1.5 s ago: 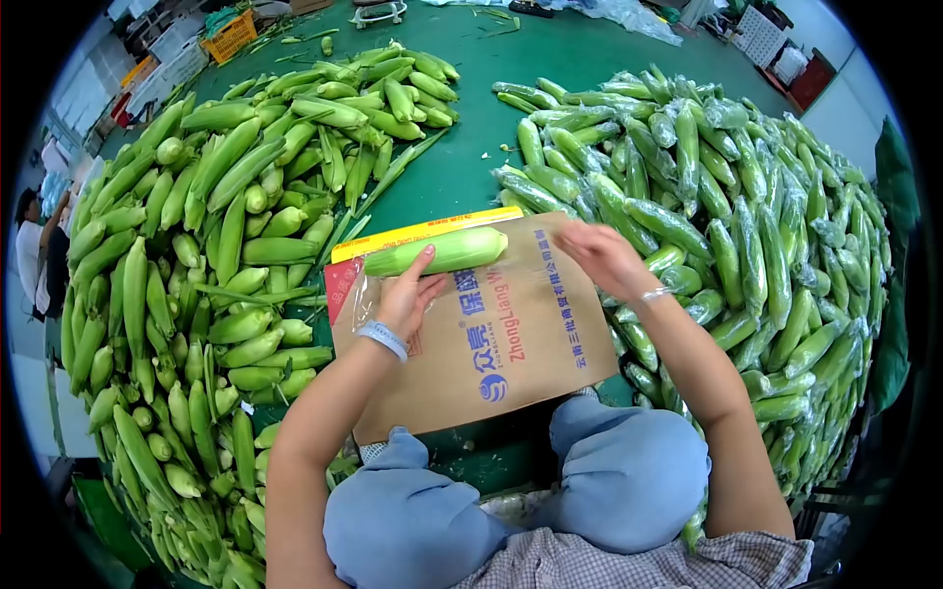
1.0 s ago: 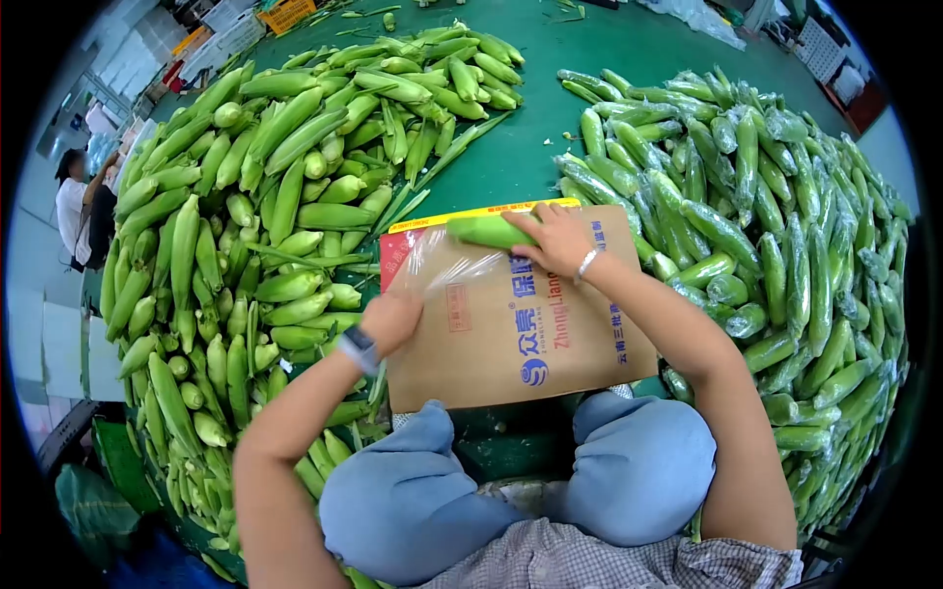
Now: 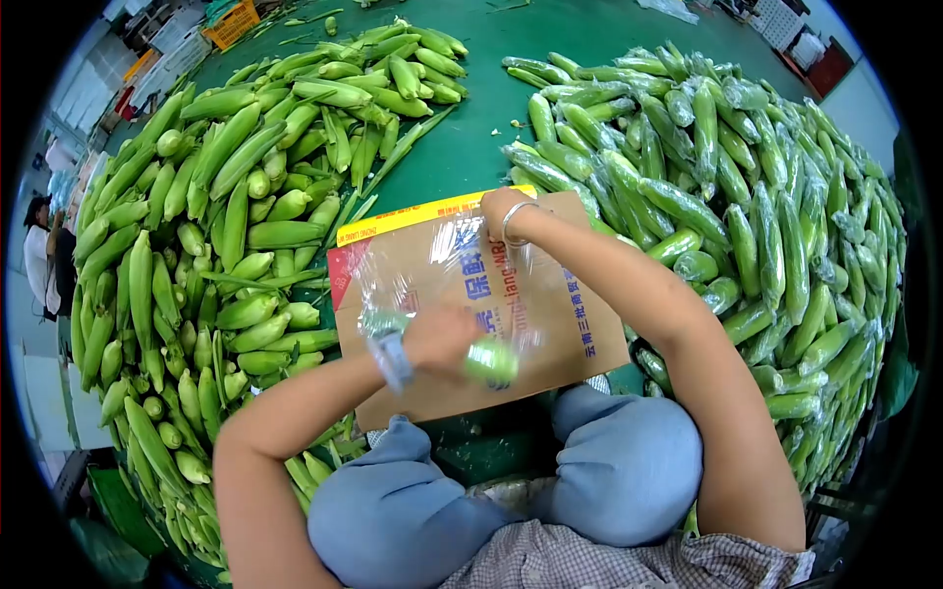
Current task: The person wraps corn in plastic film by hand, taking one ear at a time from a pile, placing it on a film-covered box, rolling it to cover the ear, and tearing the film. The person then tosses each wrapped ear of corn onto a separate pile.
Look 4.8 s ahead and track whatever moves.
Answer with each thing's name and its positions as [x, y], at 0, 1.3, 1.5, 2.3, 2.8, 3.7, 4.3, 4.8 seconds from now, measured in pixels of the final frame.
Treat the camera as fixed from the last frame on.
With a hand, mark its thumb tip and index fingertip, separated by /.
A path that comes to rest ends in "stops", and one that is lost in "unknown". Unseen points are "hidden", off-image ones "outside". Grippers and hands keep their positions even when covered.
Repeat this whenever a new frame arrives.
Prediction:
green ear of corn: hidden [305, 410] [303, 399] [471, 246] [471, 268] [461, 296] [390, 325] [494, 344]
left hand: [456, 387]/[466, 348] [306, 416]/[288, 396] [311, 419]/[294, 394] [458, 274]/[466, 227] [370, 371]/[360, 375] [474, 327]/[462, 288] [398, 329]/[398, 306] [432, 357]/[449, 364]
right hand: [497, 233]/[496, 220] [825, 249]/[822, 244] [726, 226]/[717, 214] [506, 225]/[502, 224] [468, 284]/[459, 252] [481, 222]/[481, 204] [418, 384]/[409, 365] [607, 258]/[608, 239]

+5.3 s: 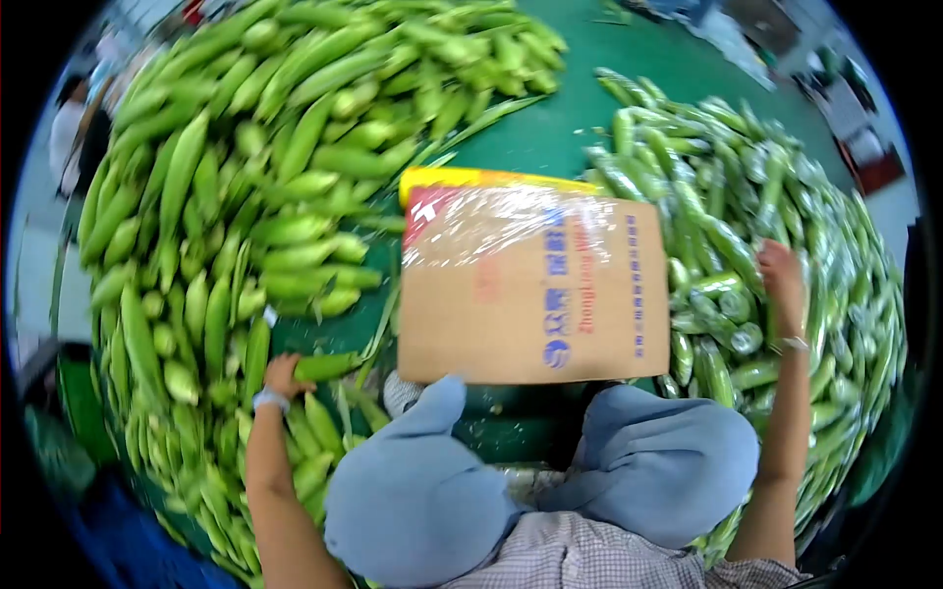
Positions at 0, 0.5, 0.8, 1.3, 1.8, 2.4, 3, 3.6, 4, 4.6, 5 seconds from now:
green ear of corn: [321, 367] [534, 199] [553, 219] [553, 244] [550, 264] [450, 403] [542, 274] [897, 321] hidden hidden hidden
left hand: [311, 388]/[299, 357] [510, 232]/[503, 182] [535, 244]/[539, 203] [430, 320]/[422, 322] [565, 338]/[577, 272] [460, 396]/[484, 368] [498, 219]/[492, 201] [401, 273]/[405, 269] [333, 375]/[329, 361] [325, 474]/[315, 463] [354, 308]/[344, 252]
right hand: [777, 269]/[770, 259] [636, 283]/[634, 300] [598, 210]/[588, 198] [573, 262]/[566, 224] [545, 199]/[540, 183] [567, 218]/[568, 208] [568, 314]/[581, 269] [875, 310]/[867, 318] [666, 294]/[677, 275] [586, 251]/[605, 256] [618, 289]/[613, 303]

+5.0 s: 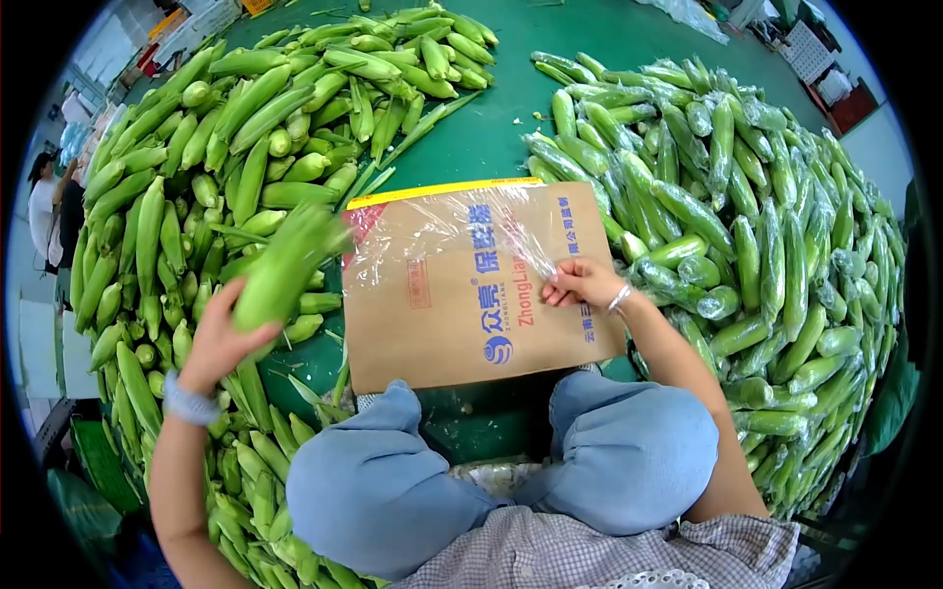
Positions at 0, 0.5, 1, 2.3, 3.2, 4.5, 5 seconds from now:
green ear of corn: [284, 269] [477, 204] [479, 294] [398, 299] hidden hidden hidden
green ear of corn: hidden hidden hidden hidden [257, 318] [461, 304] [469, 256]
left hand: [282, 335]/[270, 288] [451, 234]/[447, 198] [384, 353]/[383, 356] [368, 283]/[395, 270] [255, 306]/[261, 309] [355, 347]/[356, 350] [501, 296]/[486, 236]
right hand: [553, 276]/[551, 290] [475, 210]/[469, 180] [489, 310]/[470, 276] [419, 364]/[402, 336] [723, 216]/[720, 210] [487, 315]/[478, 276] [494, 173]/[496, 157]

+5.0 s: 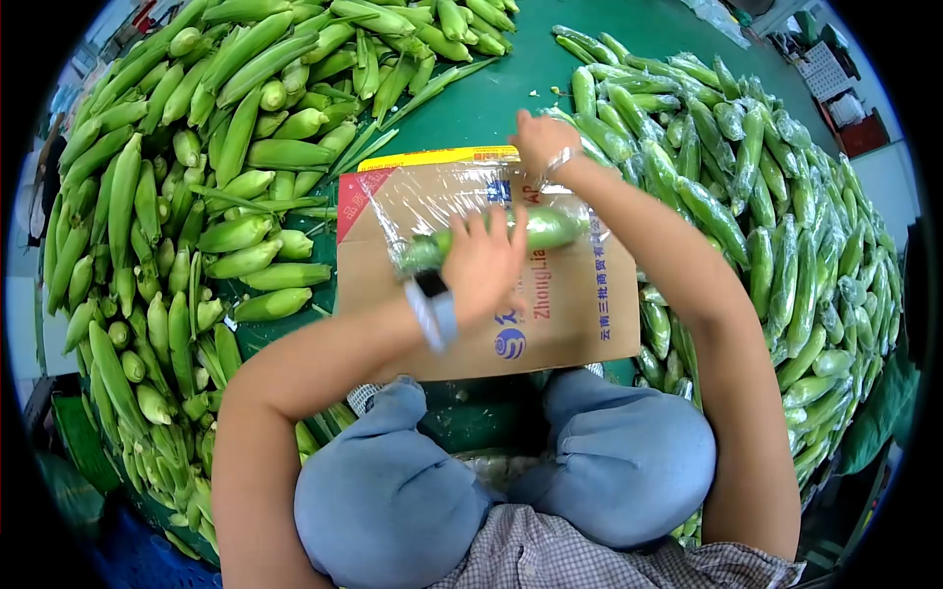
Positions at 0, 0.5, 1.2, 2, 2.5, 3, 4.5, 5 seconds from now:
green ear of corn: [489, 239] [398, 413] [441, 262] hidden hidden hidden hidden hidden
green ear of corn: [273, 305] [273, 305] [273, 305] [260, 255] [498, 209] [467, 175] [370, 308] [533, 249]
left hand: [520, 286]/[511, 218] [373, 430]/[401, 399] [337, 228]/[368, 234] [278, 271]/[279, 249] [453, 236]/[465, 183] [391, 247]/[386, 249] [363, 351]/[382, 306] [395, 233]/[435, 235]
right hand: [519, 147]/[522, 130] [524, 204]/[526, 184] [555, 221]/[554, 204] [587, 206]/[611, 214] [633, 193]/[622, 196] [464, 197]/[460, 158] [464, 313]/[454, 261] [619, 225]/[639, 192]

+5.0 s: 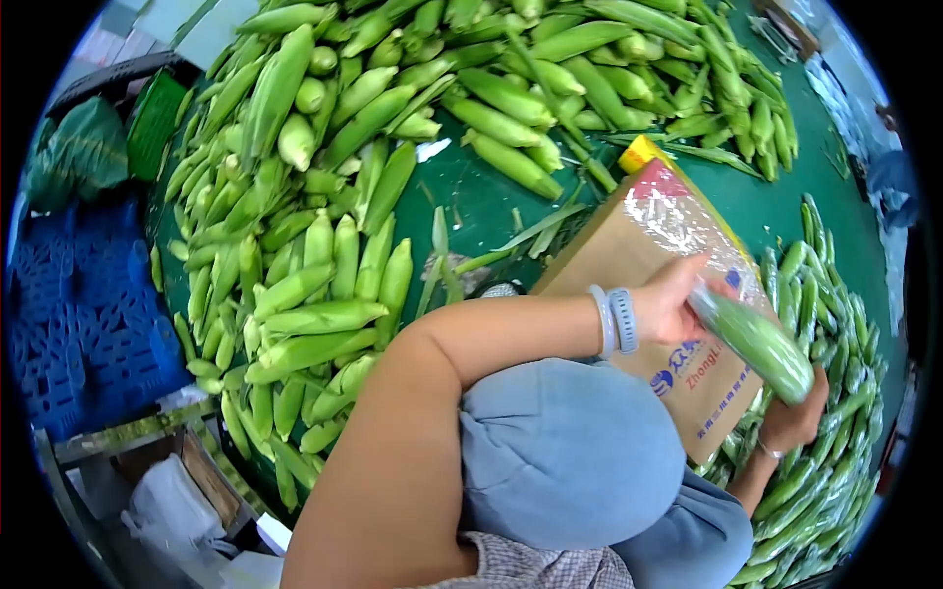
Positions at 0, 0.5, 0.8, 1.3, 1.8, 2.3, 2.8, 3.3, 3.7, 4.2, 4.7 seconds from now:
green ear of corn: hidden hidden [456, 239] [738, 256] [736, 249] [696, 334] [718, 305] [725, 295] [778, 352] outside hidden
left hand: [705, 249]/[723, 277] [426, 287]/[413, 252] [450, 219]/[437, 186] [739, 229]/[729, 224] [640, 227]/[632, 222] [674, 374]/[687, 349] [700, 314]/[719, 292] [735, 288]/[719, 299] [784, 272]/[776, 267] [705, 389]/[674, 403] [556, 359]/[540, 357]
right hand: [790, 375]/[815, 368] [824, 523]/[830, 502] [744, 356]/[753, 372] [807, 360]/[802, 356] [724, 262]/[741, 234] [708, 305]/[720, 283] [748, 276]/[748, 267] [697, 360]/[708, 307] [782, 396]/[804, 385] [743, 581]/[738, 581] [690, 475]/[714, 461]

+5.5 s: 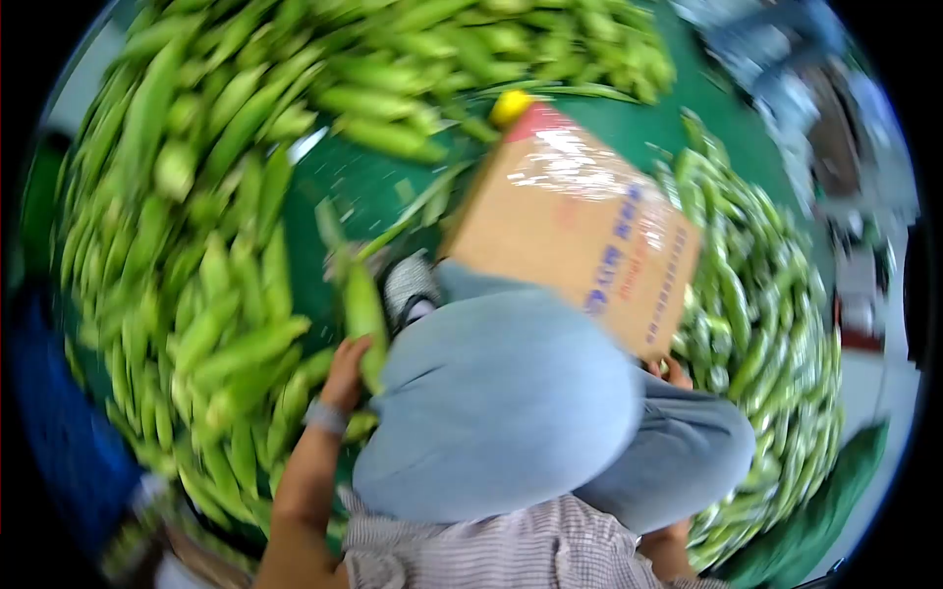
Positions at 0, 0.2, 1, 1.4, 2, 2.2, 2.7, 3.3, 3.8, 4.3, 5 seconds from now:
green ear of corn: [364, 321] [370, 188] [638, 198] [623, 226] [620, 231] [621, 212] [596, 294] [613, 261] [644, 196] [587, 328] [729, 233]
left hand: [365, 340]/[366, 333] [402, 254]/[375, 200] [605, 204]/[619, 169] [574, 233]/[576, 194] [536, 213]/[533, 209] [521, 215]/[520, 212] [541, 295]/[518, 295] [601, 291]/[594, 277] [625, 215]/[650, 179] [592, 329]/[580, 326] [759, 152]/[746, 151]
right hand: [653, 361]/[666, 358] [683, 296]/[688, 307] [643, 208]/[651, 189] [625, 246]/[636, 220] [634, 251]/[638, 226] [629, 240]/[640, 208] [610, 324]/[619, 284] [623, 254]/[631, 227] [650, 186]/[653, 181] [639, 212]/[644, 202] [702, 284]/[715, 258]

